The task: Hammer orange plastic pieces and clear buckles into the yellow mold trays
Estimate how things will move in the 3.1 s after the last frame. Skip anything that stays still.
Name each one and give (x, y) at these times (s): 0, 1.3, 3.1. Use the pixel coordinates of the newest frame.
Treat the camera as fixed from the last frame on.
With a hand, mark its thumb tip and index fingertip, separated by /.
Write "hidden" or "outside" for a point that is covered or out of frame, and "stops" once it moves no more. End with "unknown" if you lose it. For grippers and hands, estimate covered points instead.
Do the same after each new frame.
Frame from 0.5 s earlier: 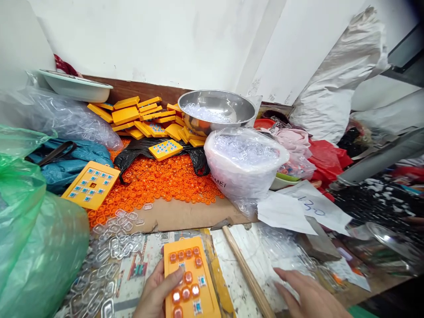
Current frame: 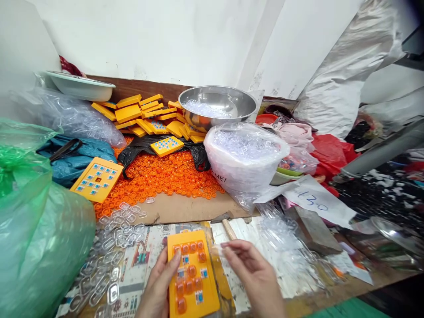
yellow mold tray with orange pieces: (191, 274) (198, 276) (188, 255)
clear plastic piece: (222, 246) (194, 255) (183, 235)
left hand: (185, 251)/(181, 240) (189, 253)/(181, 243) (204, 282)/(189, 256)
right hand: (227, 252)/(223, 248) (253, 241)/(254, 228) (209, 282)/(209, 277)

